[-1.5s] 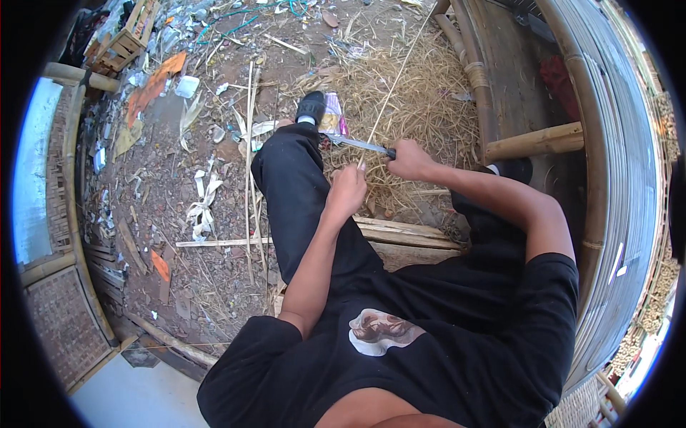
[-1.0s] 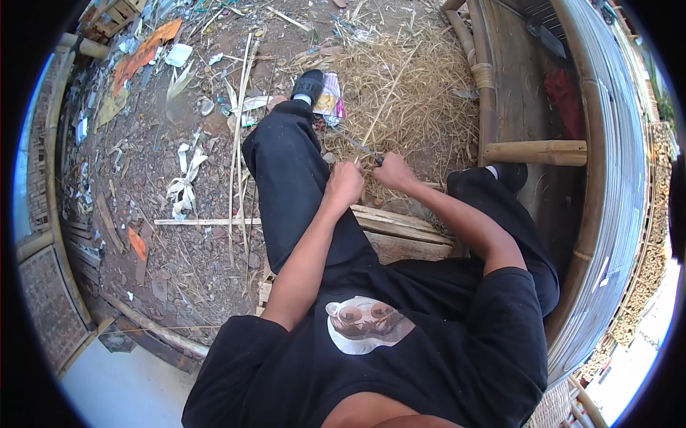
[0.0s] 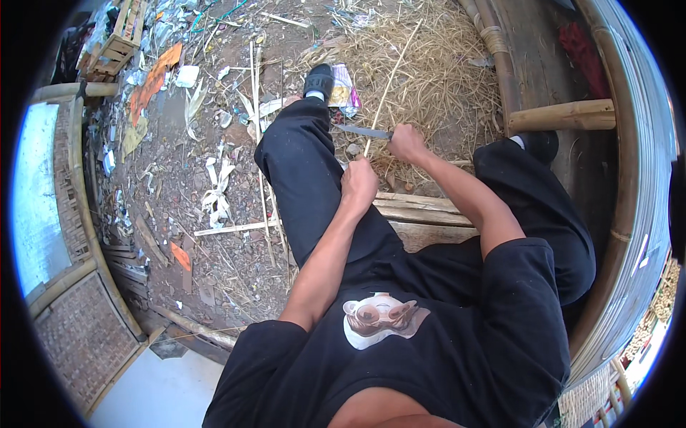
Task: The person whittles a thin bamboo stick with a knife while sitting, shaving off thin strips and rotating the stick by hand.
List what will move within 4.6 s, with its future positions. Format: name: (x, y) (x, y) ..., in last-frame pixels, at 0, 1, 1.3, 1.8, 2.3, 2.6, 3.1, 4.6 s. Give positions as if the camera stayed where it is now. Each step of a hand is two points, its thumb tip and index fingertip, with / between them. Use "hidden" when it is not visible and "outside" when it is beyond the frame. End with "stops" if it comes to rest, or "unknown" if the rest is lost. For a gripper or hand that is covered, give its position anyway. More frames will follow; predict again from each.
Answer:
thin bamboo stick: (388, 88) (394, 89) (387, 90) (392, 94) (396, 98) (372, 77) (376, 83) (366, 120)
knife with dark handle: (378, 134) (404, 87) (386, 116) (405, 101) (421, 90) (423, 87) (413, 57) (392, 83)
left hand: (366, 162)/(363, 163) (366, 170)/(362, 171) (360, 169)/(357, 172) (367, 174)/(362, 174) (358, 175)/(351, 181) (335, 178)/(331, 191) (324, 210)/(324, 219) (378, 99)/(373, 109)
right hand: (392, 140)/(397, 138) (413, 98)/(417, 99) (392, 123)/(395, 126) (410, 108)/(412, 109) (421, 92)/(428, 94) (416, 86)/(418, 94) (391, 52)/(380, 54) (398, 96)/(410, 98)

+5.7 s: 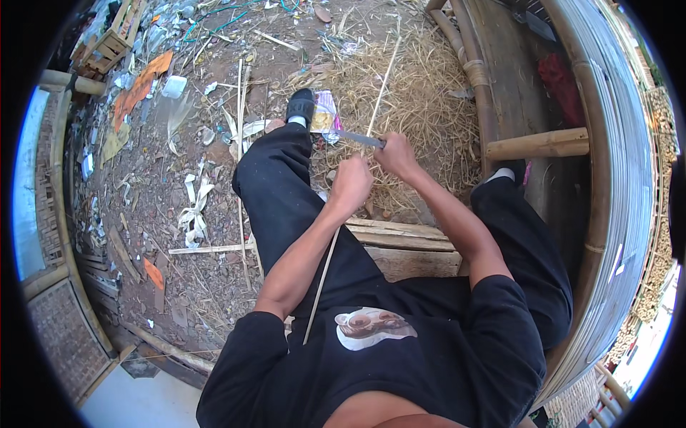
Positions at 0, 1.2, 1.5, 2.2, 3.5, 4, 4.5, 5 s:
thin bamboo stick: (355, 173) (352, 175) (357, 168) (369, 174) (366, 185) (364, 181) (364, 184) (358, 180)
knife with dark handle: (370, 141) (377, 125) (383, 125) (386, 138) (425, 111) (376, 150) (447, 120) (371, 138)
left hand: (366, 155)/(362, 164) (367, 151)/(370, 158) (374, 143)/(369, 151) (379, 153)/(378, 159) (380, 157)/(378, 172) (372, 156)/(375, 162) (371, 163)/(372, 165) (367, 155)/(367, 150)
right hand: (379, 147)/(382, 147) (393, 138)/(395, 136) (395, 139)/(403, 138) (405, 153)/(415, 151) (437, 129)/(442, 127) (395, 160)/(400, 159) (445, 132)/(452, 131) (392, 149)/(396, 147)

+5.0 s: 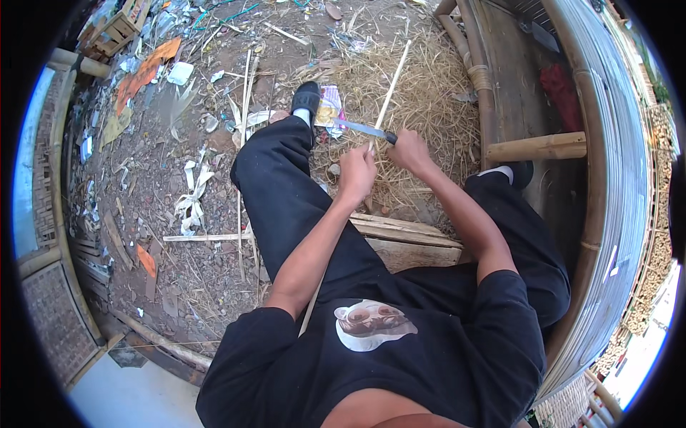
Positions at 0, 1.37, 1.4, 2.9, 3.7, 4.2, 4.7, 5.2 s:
thin bamboo stick: (362, 171) (353, 182) (354, 183) (353, 190) (357, 213) (342, 224) (344, 198) (343, 197)
knife with dark handle: (376, 133) (394, 95) (394, 96) (365, 156) (422, 127) (420, 131) (363, 141) (353, 160)
left hand: (373, 147)/(372, 143) (367, 156)/(371, 162) (368, 154)/(373, 160) (366, 175)/(363, 171) (374, 208)/(369, 202) (366, 209)/(358, 210) (358, 171)/(360, 178) (357, 164)/(355, 169)
right hand: (396, 145)/(400, 143) (379, 108)/(387, 120) (380, 109)/(387, 122) (381, 161)/(388, 162) (434, 132)/(437, 133) (425, 140)/(429, 140) (388, 153)/(393, 151) (376, 171)/(381, 168)

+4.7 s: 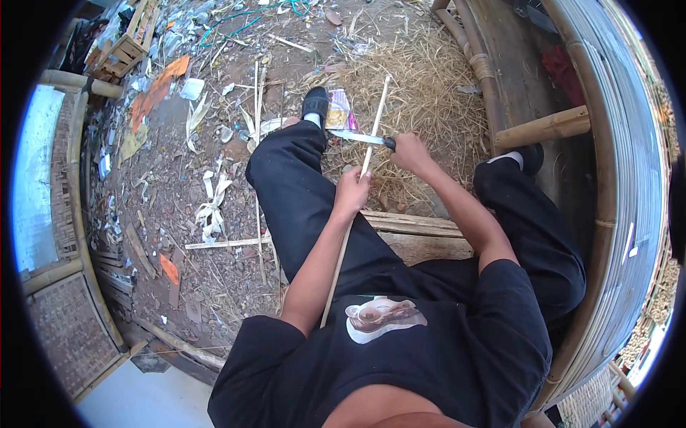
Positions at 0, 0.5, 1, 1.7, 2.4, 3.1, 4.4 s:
thin bamboo stick: (357, 195) (356, 195) (359, 197) (369, 210) (355, 201) (336, 200) (345, 192)
knife with dark handle: (372, 139) (364, 158) (369, 163) (411, 127) (367, 146) (410, 102) (372, 135)
left hand: (369, 168)/(371, 174) (368, 161)/(366, 166) (370, 166)/(369, 173) (380, 191)/(381, 193) (364, 189)/(367, 193) (341, 202)/(346, 207) (350, 172)/(353, 188)
right hand: (398, 149)/(402, 147) (387, 167)/(392, 164) (388, 169)/(393, 167) (420, 137)/(425, 136) (395, 151)/(396, 150) (410, 115)/(417, 124) (390, 135)/(398, 135)

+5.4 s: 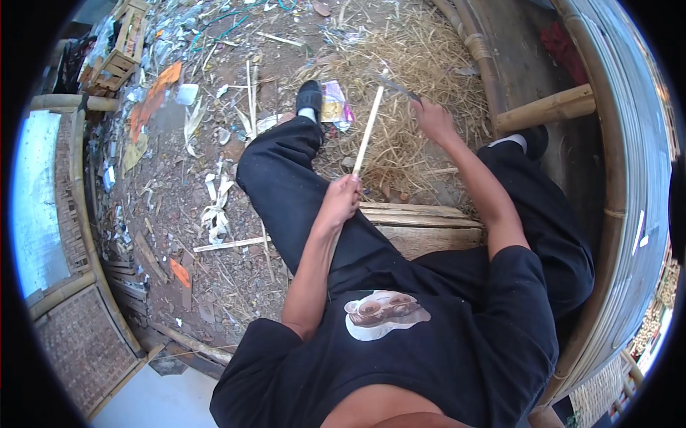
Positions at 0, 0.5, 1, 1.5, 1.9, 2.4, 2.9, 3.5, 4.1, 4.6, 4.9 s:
thin bamboo stick: (346, 201) (347, 190) (344, 191) (349, 189) (346, 188) (349, 188) (346, 187) (345, 189) (345, 183) stops
knife with dark handle: (405, 92) (368, 129) (364, 127) (391, 90) (382, 88) (373, 118) (386, 81) (405, 70) (425, 79) (445, 62) (407, 111)
right hand: (413, 101)/(421, 105) (388, 124)/(399, 128) (384, 125)/(396, 129) (397, 102)/(405, 108) (394, 100)/(404, 106) (393, 111)/(404, 110) (398, 96)/(410, 99) (394, 99)/(406, 100) (432, 80)/(444, 86) (454, 83)/(460, 88) (423, 121)/(436, 120)

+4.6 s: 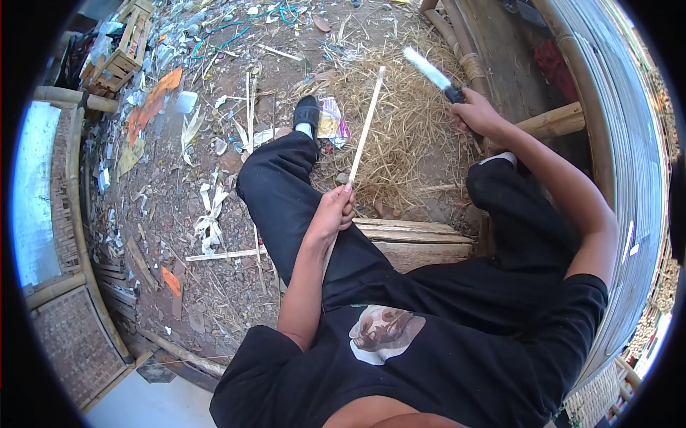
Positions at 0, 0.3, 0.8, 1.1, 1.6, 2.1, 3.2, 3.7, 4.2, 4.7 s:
thin bamboo stick: (345, 198) (347, 199) (353, 195) (366, 202) (360, 197) (372, 201) (369, 202) (364, 199) (363, 201) (369, 203)
knife with dark handle: (442, 81) (404, 128) (374, 164) (425, 86) (389, 156) (386, 163) (430, 87) (403, 119) (423, 94) (426, 90)
left hand: (349, 182)/(351, 197) (351, 180)/(351, 195) (359, 177)/(359, 192) (373, 182)/(371, 197) (367, 179)/(365, 192) (377, 186)/(374, 193) (376, 187)/(371, 196) stops
right hand: (450, 102)/(456, 107) (419, 139)/(432, 138) (391, 165)/(405, 154) (431, 98)/(443, 97) (401, 157)/(415, 151) (403, 161)/(416, 157) (438, 89)/(450, 91) (423, 111)/(435, 111) (435, 97)/(450, 101) (431, 99)/(442, 102)

